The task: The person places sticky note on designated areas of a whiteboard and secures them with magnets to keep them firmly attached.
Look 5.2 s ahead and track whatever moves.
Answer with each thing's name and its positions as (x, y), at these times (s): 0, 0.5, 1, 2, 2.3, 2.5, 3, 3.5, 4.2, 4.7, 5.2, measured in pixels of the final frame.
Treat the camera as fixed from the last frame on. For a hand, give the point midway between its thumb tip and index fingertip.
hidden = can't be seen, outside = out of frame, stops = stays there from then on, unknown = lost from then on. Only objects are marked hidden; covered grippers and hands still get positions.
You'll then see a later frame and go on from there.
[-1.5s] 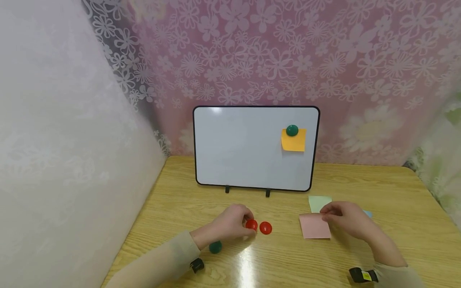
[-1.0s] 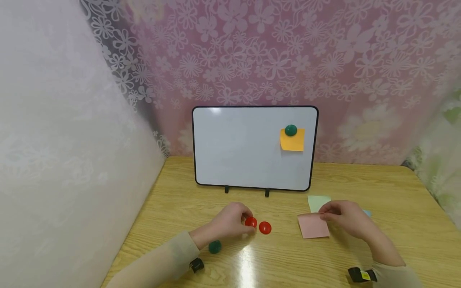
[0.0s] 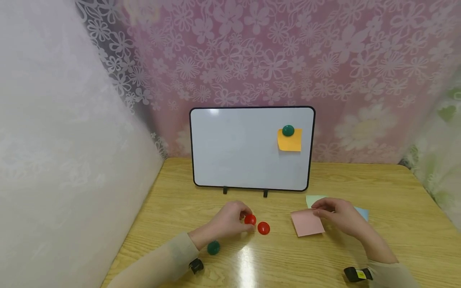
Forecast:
pink sticky note: (308, 223) (303, 219) (300, 213) (298, 206) (298, 203) (297, 202) (292, 199) (289, 195) (288, 190) (287, 186) (286, 184)
red round magnet: (250, 219) (250, 217) (250, 216) (250, 215) (250, 215) (251, 214) (255, 205) (264, 200) (270, 197) (275, 191) (275, 183)
left hand: (257, 222) (259, 220) (257, 218) (258, 217) (258, 217) (259, 217) (263, 207) (272, 203) (278, 200) (283, 193) (282, 186)
right hand: (316, 210) (313, 207) (312, 201) (311, 194) (312, 192) (311, 191) (306, 189) (303, 185) (302, 181) (301, 179) (301, 176)

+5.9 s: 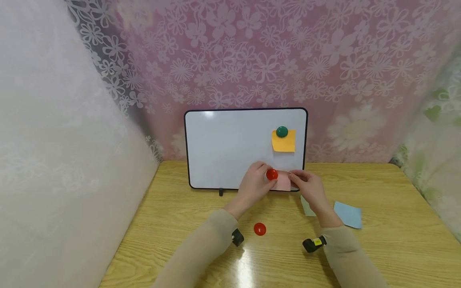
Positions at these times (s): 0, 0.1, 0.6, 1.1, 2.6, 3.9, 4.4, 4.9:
red round magnet: (272, 174) (273, 173) (276, 169) (277, 167) stops
left hand: (278, 176) (279, 175) (281, 171) (283, 168) (283, 165) (282, 178) (283, 188) (278, 197)
right hand: (294, 173) (294, 173) (294, 170) (295, 168) (295, 167) (297, 179) (294, 185) (296, 189)

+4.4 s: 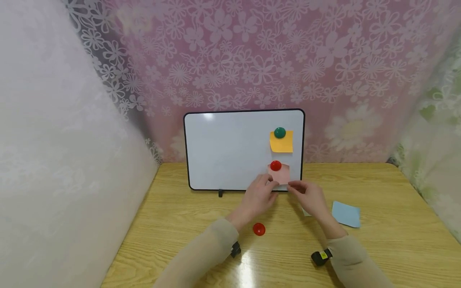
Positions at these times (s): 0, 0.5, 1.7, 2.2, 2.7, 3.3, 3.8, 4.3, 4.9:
left hand: (282, 189) (276, 197) (265, 223) (265, 227) (267, 228) (268, 226) (268, 227) (267, 228) (266, 230)
right hand: (293, 185) (295, 189) (315, 196) (319, 196) (318, 196) (316, 198) (321, 197) stops

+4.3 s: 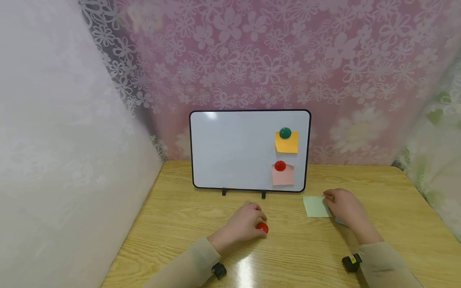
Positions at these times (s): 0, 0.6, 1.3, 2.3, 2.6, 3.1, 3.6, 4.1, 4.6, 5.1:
light green sticky note: (316, 206) (316, 206) (316, 206) (316, 205) (315, 205) (315, 206) (315, 207) (313, 209) (307, 211) (302, 208)
right hand: (327, 197) (325, 197) (326, 197) (327, 198) (327, 198) (327, 198) (326, 199) (325, 201) (320, 203) (316, 201)

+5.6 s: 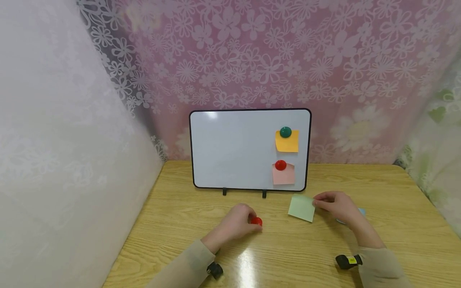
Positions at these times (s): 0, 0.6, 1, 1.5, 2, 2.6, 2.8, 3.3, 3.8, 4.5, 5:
red round magnet: (256, 222) (254, 220) (251, 218) (247, 215) (243, 214) (241, 214) (239, 213) (236, 212) (232, 211) (224, 207) (218, 203)
light green sticky note: (302, 208) (300, 208) (299, 207) (295, 208) (293, 207) (286, 208) (284, 209) (278, 209) (273, 210) (266, 207) (260, 201)
left hand: (264, 224) (262, 222) (259, 220) (255, 217) (251, 216) (248, 216) (247, 215) (243, 213) (240, 211) (231, 208) (226, 204)
right hand: (317, 201) (315, 200) (313, 200) (310, 199) (307, 199) (301, 200) (298, 201) (292, 200) (286, 200) (279, 197) (272, 191)

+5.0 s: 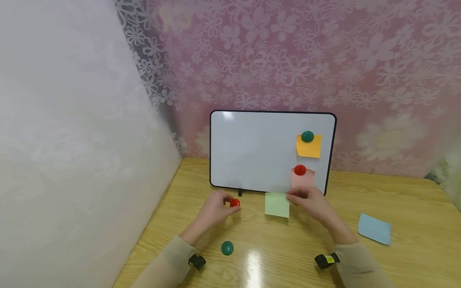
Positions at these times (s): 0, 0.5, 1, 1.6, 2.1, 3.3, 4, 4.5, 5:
red round magnet: (235, 203) (241, 195) (247, 183) (251, 167) (256, 158) (254, 141) (256, 135) (258, 134) (259, 134)
light green sticky note: (277, 205) (277, 190) (268, 179) (266, 164) (265, 156) (260, 148) (261, 145) stops
left hand: (243, 205) (250, 197) (255, 186) (258, 171) (262, 160) (259, 142) (261, 136) stops
right hand: (291, 195) (293, 183) (282, 171) (279, 155) (278, 148) (272, 138) (274, 135) stops

